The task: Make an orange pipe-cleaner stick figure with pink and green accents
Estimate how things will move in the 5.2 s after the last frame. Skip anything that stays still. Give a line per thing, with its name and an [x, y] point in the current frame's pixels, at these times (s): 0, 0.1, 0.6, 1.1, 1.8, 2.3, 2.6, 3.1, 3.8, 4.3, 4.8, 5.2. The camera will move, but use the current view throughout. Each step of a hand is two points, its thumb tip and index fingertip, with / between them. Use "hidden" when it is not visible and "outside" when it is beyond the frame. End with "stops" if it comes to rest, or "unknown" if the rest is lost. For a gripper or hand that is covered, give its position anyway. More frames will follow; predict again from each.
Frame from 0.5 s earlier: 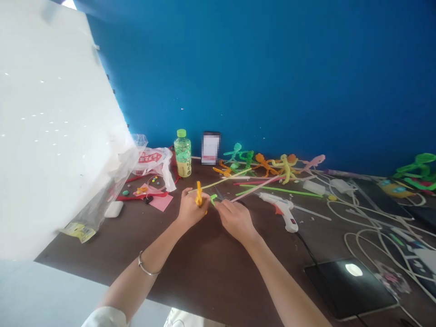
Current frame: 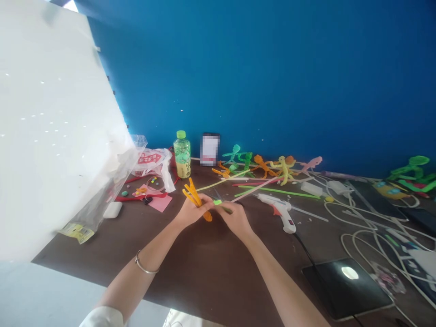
left hand: [213, 203]/[213, 205] [211, 200]/[210, 202] [211, 205]/[212, 206] [212, 202]/[211, 204] [212, 215]/[212, 217] [210, 200]/[208, 201] [209, 204]/[209, 204] [215, 215]/[213, 216] [213, 204]/[213, 204] [216, 216]/[214, 217] [211, 201]/[211, 202] [214, 208]/[214, 208]

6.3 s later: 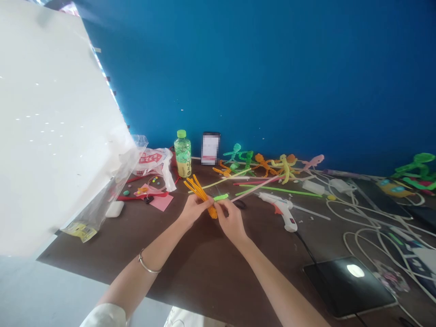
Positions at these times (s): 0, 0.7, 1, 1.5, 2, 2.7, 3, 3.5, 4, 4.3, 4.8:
orange pipe-cleaner figure with green arm: [204, 198] [208, 202] [209, 202] [210, 201] [207, 202] [212, 199] [210, 215] [215, 203] [212, 200] [215, 201] [215, 204]
left hand: [214, 200]/[213, 202] [215, 207]/[216, 209] [215, 207]/[214, 208] [214, 207]/[215, 209] [212, 206]/[215, 208] [209, 207]/[211, 211] [210, 206]/[219, 208] [200, 188]/[209, 193] [214, 198]/[214, 195] [215, 200]/[215, 194] [206, 193]/[207, 190]
right hand: [217, 204]/[216, 208] [216, 208]/[214, 206] [219, 206]/[216, 208] [219, 202]/[219, 205] [223, 211]/[212, 205] [216, 208]/[215, 213] [216, 206]/[218, 211] [228, 204]/[222, 200] [227, 202]/[227, 189] [223, 197]/[223, 199] [222, 200]/[223, 203]

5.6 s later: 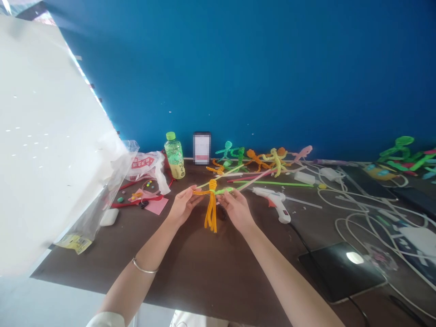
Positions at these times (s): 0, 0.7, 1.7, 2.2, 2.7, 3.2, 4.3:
orange pipe-cleaner figure with green arm: [213, 199] [208, 199] [199, 195] [212, 228] [210, 222] [204, 199] [205, 198]
left hand: [191, 189]/[194, 186] [204, 197]/[206, 190] [198, 192]/[200, 189] [215, 222]/[217, 227] [215, 215]/[217, 212] [202, 196]/[197, 193] [201, 196]/[196, 197]
right hand: [225, 191]/[226, 191] [222, 194]/[223, 192] [215, 201]/[217, 202] [216, 201]/[209, 196] [214, 202]/[216, 198] [225, 191]/[222, 188] [214, 199]/[211, 197]

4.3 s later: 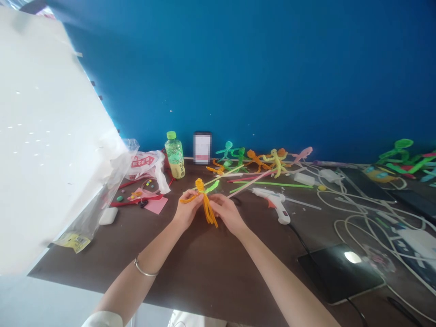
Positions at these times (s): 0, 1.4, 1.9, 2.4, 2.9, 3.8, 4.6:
left hand: [201, 196]/[196, 196] [190, 187]/[193, 187] [190, 187]/[193, 191] [195, 191]/[194, 193] [194, 190]/[194, 191] [190, 187]/[192, 187] [195, 191]/[196, 186]

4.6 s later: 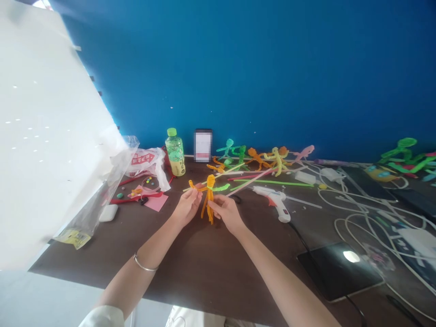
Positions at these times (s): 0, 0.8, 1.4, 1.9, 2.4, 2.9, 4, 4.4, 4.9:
orange pipe-cleaner figure with green arm: [210, 194] [206, 197] [203, 194] [200, 192] [202, 192] [188, 183] [189, 181] [194, 183] [192, 180]
light pink pipe cleaner: [251, 181] [251, 181] [251, 181] [251, 181] [251, 181] [251, 181] [251, 181] [251, 181] [240, 184]
left hand: [196, 188]/[196, 184] [208, 197]/[212, 196] [205, 194]/[207, 198] [202, 191]/[202, 197] [203, 192]/[204, 197] [193, 185]/[196, 184] [187, 181]/[193, 187] [190, 183]/[194, 192] [189, 182]/[195, 186]
right hand: [208, 202]/[208, 202] [206, 203]/[208, 205] [220, 192]/[218, 192] [214, 198]/[212, 196] [215, 198]/[214, 198] [218, 198]/[216, 194] [213, 202]/[210, 200] [213, 204]/[208, 202] [238, 190]/[232, 194]

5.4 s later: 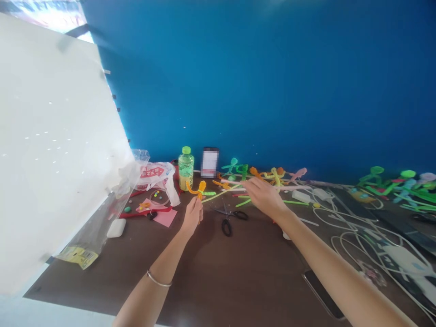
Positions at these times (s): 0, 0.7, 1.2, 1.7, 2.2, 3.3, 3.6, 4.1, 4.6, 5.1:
orange pipe-cleaner figure with green arm: [200, 193] [204, 198] [195, 195] [198, 196] [200, 198] [209, 203] [209, 204] [209, 205] [216, 210] [233, 223]
light pink pipe cleaner: [252, 186] [245, 219] [262, 191] [264, 184] stops
long green pipe cleaner: [248, 201] [248, 201] [248, 201] [248, 201] [245, 172] [254, 232] [255, 230] [250, 233] [248, 207] [245, 182]
left hand: [201, 198]/[205, 199] [204, 200]/[204, 209] [196, 196]/[200, 202] [199, 197]/[202, 203] [202, 199]/[206, 203] [208, 202]/[203, 210] [207, 202]/[202, 212] [206, 201]/[202, 214] [214, 206]/[210, 213] [227, 225]/[225, 230]
right hand: [246, 189]/[238, 187] [219, 207]/[215, 208] [245, 190]/[241, 194] [244, 198]/[238, 198] [250, 170]/[237, 166] [213, 208]/[212, 212] [215, 210]/[213, 215] [219, 215]/[216, 214] [226, 206]/[225, 208] [228, 211]/[229, 212]

